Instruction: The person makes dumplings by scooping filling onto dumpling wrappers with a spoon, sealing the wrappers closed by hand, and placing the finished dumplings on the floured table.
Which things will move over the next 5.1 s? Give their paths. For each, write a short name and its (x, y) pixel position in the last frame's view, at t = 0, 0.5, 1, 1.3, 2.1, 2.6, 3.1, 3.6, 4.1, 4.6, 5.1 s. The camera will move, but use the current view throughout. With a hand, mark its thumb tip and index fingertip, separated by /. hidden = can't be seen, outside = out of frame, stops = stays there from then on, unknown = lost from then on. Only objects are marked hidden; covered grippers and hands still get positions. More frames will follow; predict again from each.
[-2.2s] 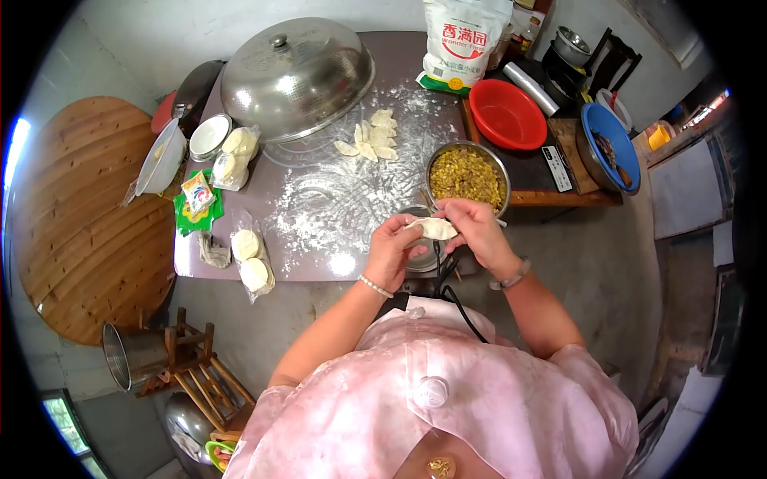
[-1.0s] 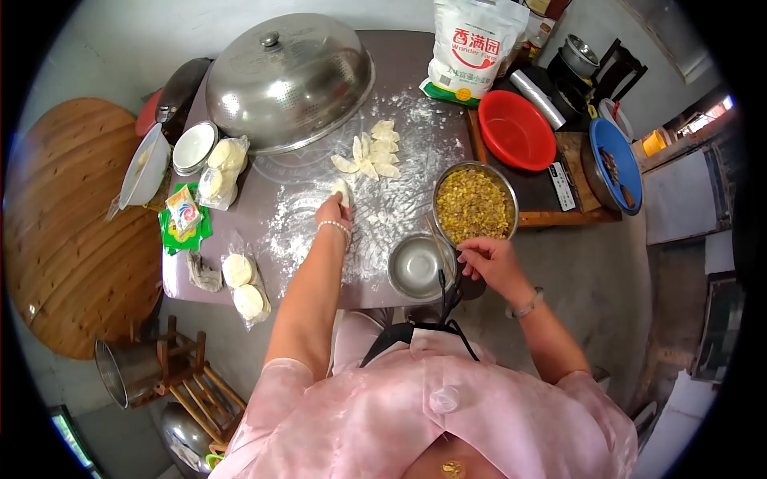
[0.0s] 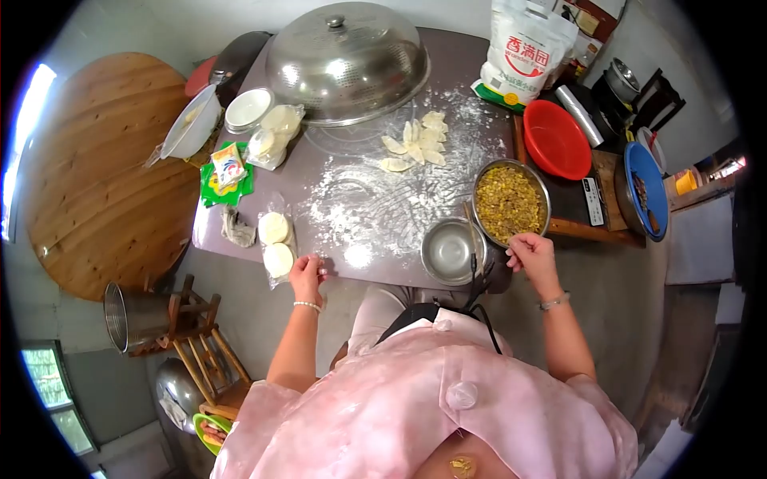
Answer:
round dumpling wrapper: hidden hidden hidden hidden (419, 247) (446, 245) (407, 218) (415, 227) (413, 234) (403, 230) (405, 235)
wooden chopstick: (471, 235) (471, 235) (471, 235) (471, 235) (471, 235) (471, 235) (471, 235) (471, 235) (471, 235) (479, 249) (481, 248)
left hand: (315, 255)/(316, 257) (287, 253)/(277, 253) (290, 253)/(279, 253) (281, 248)/(277, 252) (401, 230)/(403, 232) (405, 230)/(455, 223) (384, 203)/(406, 184) (396, 212)/(418, 198) (394, 220)/(414, 204) (384, 218)/(402, 201) (387, 223)/(404, 208)
right hand: (512, 241)/(509, 246) (511, 251)/(509, 241) (515, 251)/(510, 245) (520, 247)/(515, 242) (436, 261)/(428, 235) (454, 246)/(444, 238) (481, 217)/(478, 217) (499, 255)/(500, 257) (502, 266)/(501, 267) (490, 262)/(487, 255) (484, 266)/(481, 263)

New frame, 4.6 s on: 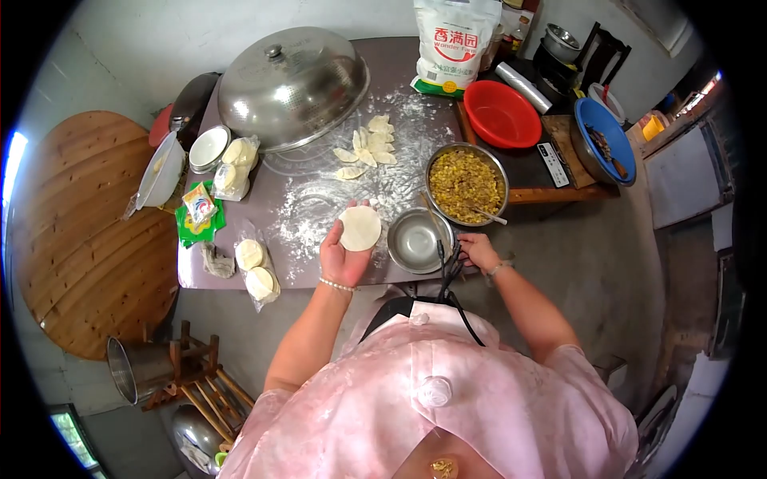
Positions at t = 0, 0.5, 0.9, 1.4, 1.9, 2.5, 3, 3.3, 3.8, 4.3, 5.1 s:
round dumpling wrapper: (360, 228) (363, 232) (386, 232) (395, 232) (405, 233) (429, 210) (449, 194) (448, 193) (446, 195) (433, 196) (379, 217)
metal spoon: (488, 216) (488, 216) (488, 216) (482, 211) (488, 215) (498, 201) (478, 193) (484, 192) (490, 186) (495, 202) (496, 207)
wooden chopstick: (439, 231) (441, 228) (450, 247) (450, 247) (450, 247) (450, 247) hidden hidden hidden hidden (453, 239)
left hand: (339, 219)/(353, 201) (344, 224)/(358, 207) (366, 221)/(383, 205) unknown
right hand: (459, 243)/(455, 238) (453, 248)/(450, 246) (482, 245)/(483, 238) (487, 201)/(483, 205) (499, 208)/(493, 212) (515, 198)/(509, 201) (496, 199)/(488, 195) (503, 196)/(492, 194) (513, 187)/(502, 187) (513, 196)/(507, 200) (452, 260)/(453, 236)

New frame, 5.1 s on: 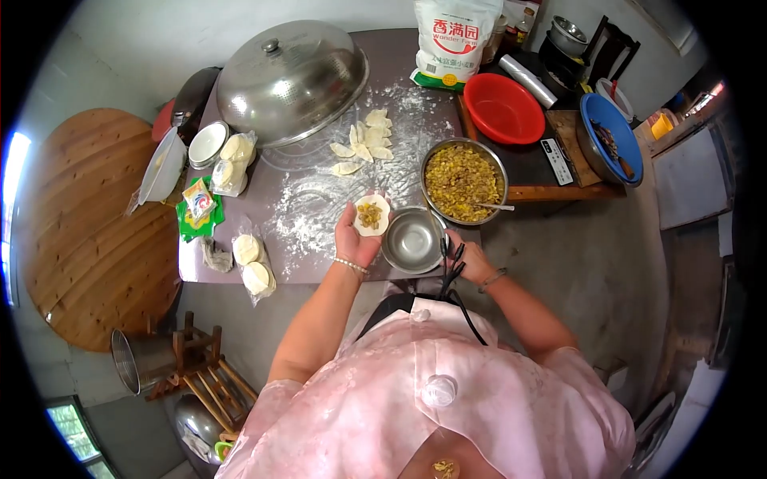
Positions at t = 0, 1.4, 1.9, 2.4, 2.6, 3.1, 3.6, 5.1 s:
round dumpling wrapper: (370, 216) (401, 234) (402, 239) (398, 237) (392, 227) (389, 217) (387, 230) (395, 198)
wooden chopstick: (446, 238) (439, 240) (444, 242) (446, 241) (444, 244) (436, 247) (441, 246) (419, 223)
left hand: (350, 202)/(371, 191) (383, 221)/(403, 213) (382, 221)/(408, 220) (375, 219)/(405, 218) (368, 212)/(399, 209) (364, 206)/(391, 197) (356, 213)/(391, 210) (349, 191)/(395, 178)
right hand: (446, 259)/(448, 235) (473, 264)/(467, 254) (474, 260)/(467, 250) (475, 259)/(467, 249) (477, 260)/(469, 251) (476, 262)/(468, 254) (469, 257)/(462, 251) (463, 239)/(452, 228)

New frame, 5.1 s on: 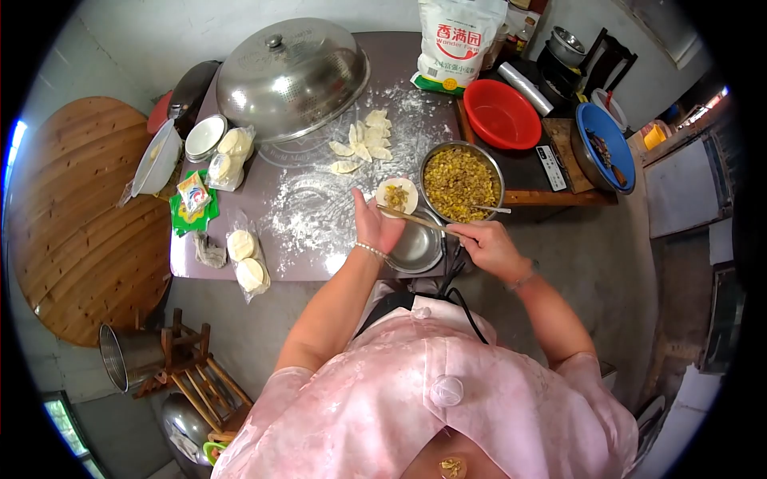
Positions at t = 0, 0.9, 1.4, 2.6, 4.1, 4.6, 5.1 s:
round dumpling wrapper: (397, 196) (391, 201) (388, 203) (414, 212) (432, 235) (442, 240) (446, 242)
wooden chopstick: (422, 222) (437, 226) (457, 234) (457, 254) hidden hidden hidden
right hand: (463, 238)/(453, 228) (479, 239)/(468, 228) (484, 246)/(475, 236) (485, 217)/(483, 206) (455, 241)/(457, 237) stops

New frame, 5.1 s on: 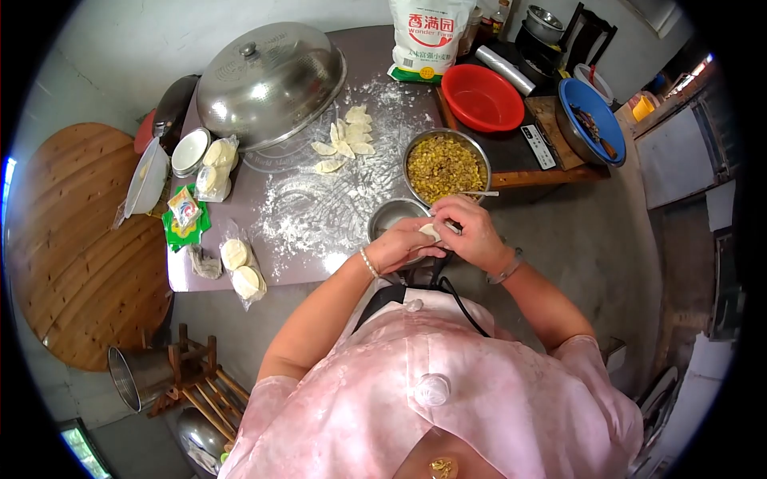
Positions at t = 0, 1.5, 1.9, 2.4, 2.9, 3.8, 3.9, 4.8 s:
round dumpling wrapper: (430, 231) (418, 224) (418, 218) (415, 224) (412, 226) (420, 225) (417, 225) (424, 229)
left hand: (435, 239)/(450, 229) (426, 226)/(426, 213) (409, 217)/(409, 207) (421, 224)/(418, 216) (420, 224)/(416, 218) (425, 227)/(421, 209) (427, 225)/(422, 209) (427, 232)/(424, 218)
right hand: (439, 223)/(441, 219) (435, 218)/(437, 213) (442, 225)/(437, 201) (437, 222)/(436, 218) (434, 227)/(435, 224) (438, 224)/(437, 213) (432, 228)/(433, 221) (439, 219)/(438, 216)

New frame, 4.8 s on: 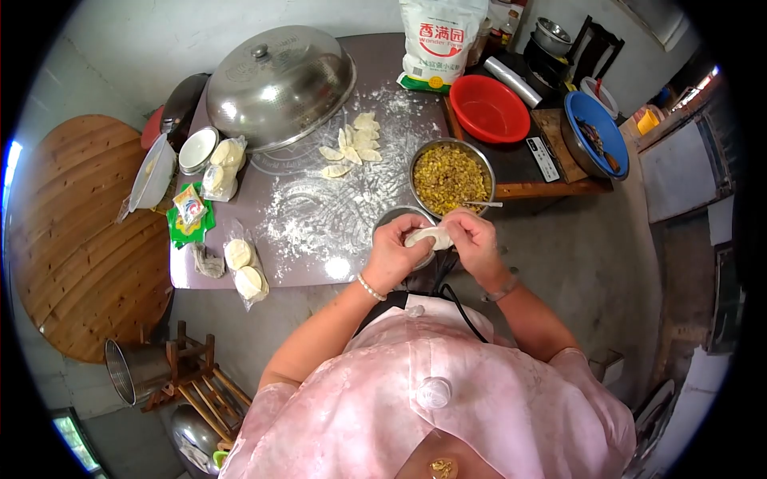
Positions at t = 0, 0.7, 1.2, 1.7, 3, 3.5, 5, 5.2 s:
round dumpling wrapper: (429, 237) (428, 235) (430, 233) (439, 232) (434, 235) (440, 233) (358, 213) (340, 208)
metal spoon: (482, 204) (482, 204) (482, 204) (482, 204) (482, 204) (482, 204) (482, 204) (453, 200)
left hand: (432, 240)/(430, 227) (427, 235)/(426, 229) (429, 239)/(427, 224) (424, 234)/(423, 227) (419, 235)/(418, 230) (423, 234)/(421, 228) (363, 217)/(359, 215) (343, 211)/(337, 211)
right hand: (444, 228)/(443, 225) (437, 239)/(440, 233) (436, 233)/(440, 223) (440, 229)/(439, 226) (431, 238)/(433, 230) (434, 231)/(435, 224) (439, 212)/(436, 207) (456, 203)/(452, 201)

